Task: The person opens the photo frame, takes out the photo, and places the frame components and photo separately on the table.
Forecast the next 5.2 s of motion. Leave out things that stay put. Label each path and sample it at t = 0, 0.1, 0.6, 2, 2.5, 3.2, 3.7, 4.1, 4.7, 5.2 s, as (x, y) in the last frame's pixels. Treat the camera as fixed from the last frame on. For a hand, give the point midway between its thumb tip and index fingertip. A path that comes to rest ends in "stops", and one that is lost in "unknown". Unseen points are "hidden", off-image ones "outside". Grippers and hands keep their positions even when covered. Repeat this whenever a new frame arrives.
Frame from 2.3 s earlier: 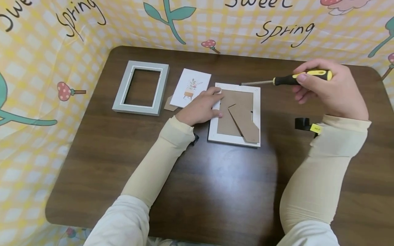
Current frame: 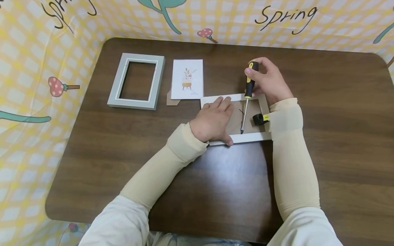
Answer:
black and yellow screwdriver: (248, 96) (248, 96) (242, 98) hidden (277, 103) (313, 96) (283, 86) (276, 88) (264, 93) (261, 98)
cream wooden photo frame: (236, 119) (236, 119) (237, 120) (247, 115) (246, 109) (242, 102) (242, 103) (242, 104) (240, 107) (240, 109)
brown backing board with stand: (238, 118) (238, 118) (238, 118) (247, 115) (247, 108) (243, 102) (243, 103) (242, 104) (241, 107) (242, 108)
right hand: (239, 69) (239, 69) (230, 73) unknown

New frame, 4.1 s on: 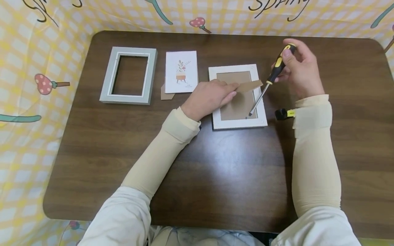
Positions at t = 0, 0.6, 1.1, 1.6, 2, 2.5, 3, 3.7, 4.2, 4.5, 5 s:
black and yellow screwdriver: (272, 79) (260, 84) (257, 89) (252, 90) (254, 88) (269, 102) (274, 109) (257, 106) (275, 109) (304, 103) (326, 79)
cream wooden photo frame: (238, 96) (235, 99) (236, 101) (236, 103) (235, 103) (236, 103) (236, 103) (235, 103) (235, 103) (236, 104) (245, 107)
brown backing board with stand: (238, 96) (237, 99) (237, 100) (237, 102) (236, 103) (237, 103) (237, 102) (237, 103) (237, 102) (238, 104) (247, 106)
left hand: (230, 90) (228, 94) (225, 97) (223, 93) (226, 96) (223, 96) (221, 94) (222, 93) (221, 93) (224, 96) (232, 99)
right hand: (273, 48) (261, 55) (255, 62) (250, 61) (254, 57) (281, 81) (292, 90) (269, 79) (288, 82) (302, 69) (315, 83)

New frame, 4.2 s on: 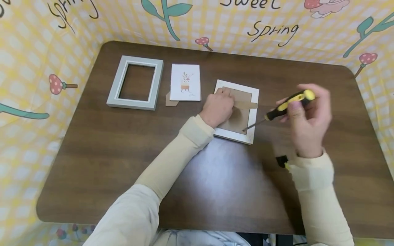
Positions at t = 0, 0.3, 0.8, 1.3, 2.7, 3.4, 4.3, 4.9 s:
black and yellow screwdriver: (277, 112) (294, 113) (309, 96) hidden (316, 90) stops
cream wooden photo frame: (235, 111) (235, 113) (243, 115) (251, 116) (255, 96) (245, 86) (245, 94) (252, 89)
brown backing board with stand: (236, 111) (237, 113) (245, 115) (252, 116) (250, 98) hidden hidden hidden
photo of a potted plant: hidden hidden hidden hidden hidden (246, 86) (245, 94) (251, 89)
left hand: (222, 102) (225, 105) (232, 108) (240, 111) (247, 90) (227, 79) (226, 91) (232, 90)
right hand: (284, 93) (291, 85) (301, 98) (282, 93) (254, 80) unknown

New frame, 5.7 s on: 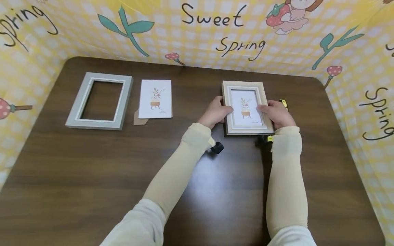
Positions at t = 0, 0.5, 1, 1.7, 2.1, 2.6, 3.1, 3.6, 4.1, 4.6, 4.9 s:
cream wooden photo frame: (247, 108) (256, 108) (257, 110) (255, 112) (259, 110) (257, 112) (255, 110) (251, 106) (225, 100) (208, 102) (207, 104)
photo of a potted plant: (246, 108) (255, 109) (257, 111) (253, 113) (253, 116) stops
left hand: (221, 103) (230, 102) (230, 102) (229, 104) (233, 102) (230, 103) (230, 102) (223, 95) (197, 91) (181, 95) (180, 98)
right hand: (250, 106) (261, 109) (266, 111) (260, 113) (266, 109) (262, 112) (262, 109) (258, 104) (237, 101) (220, 102) (220, 97)

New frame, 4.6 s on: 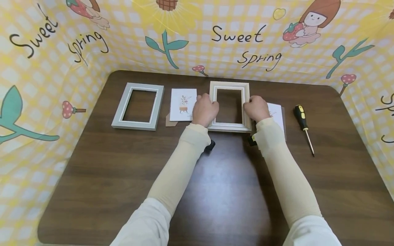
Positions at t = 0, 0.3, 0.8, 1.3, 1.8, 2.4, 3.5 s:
left hand: (206, 101) (205, 103) (205, 105) (236, 97) (253, 105) (266, 122) (266, 129)
right hand: (241, 106) (240, 102) (239, 109) (275, 103) (280, 107) (276, 104) (271, 104)

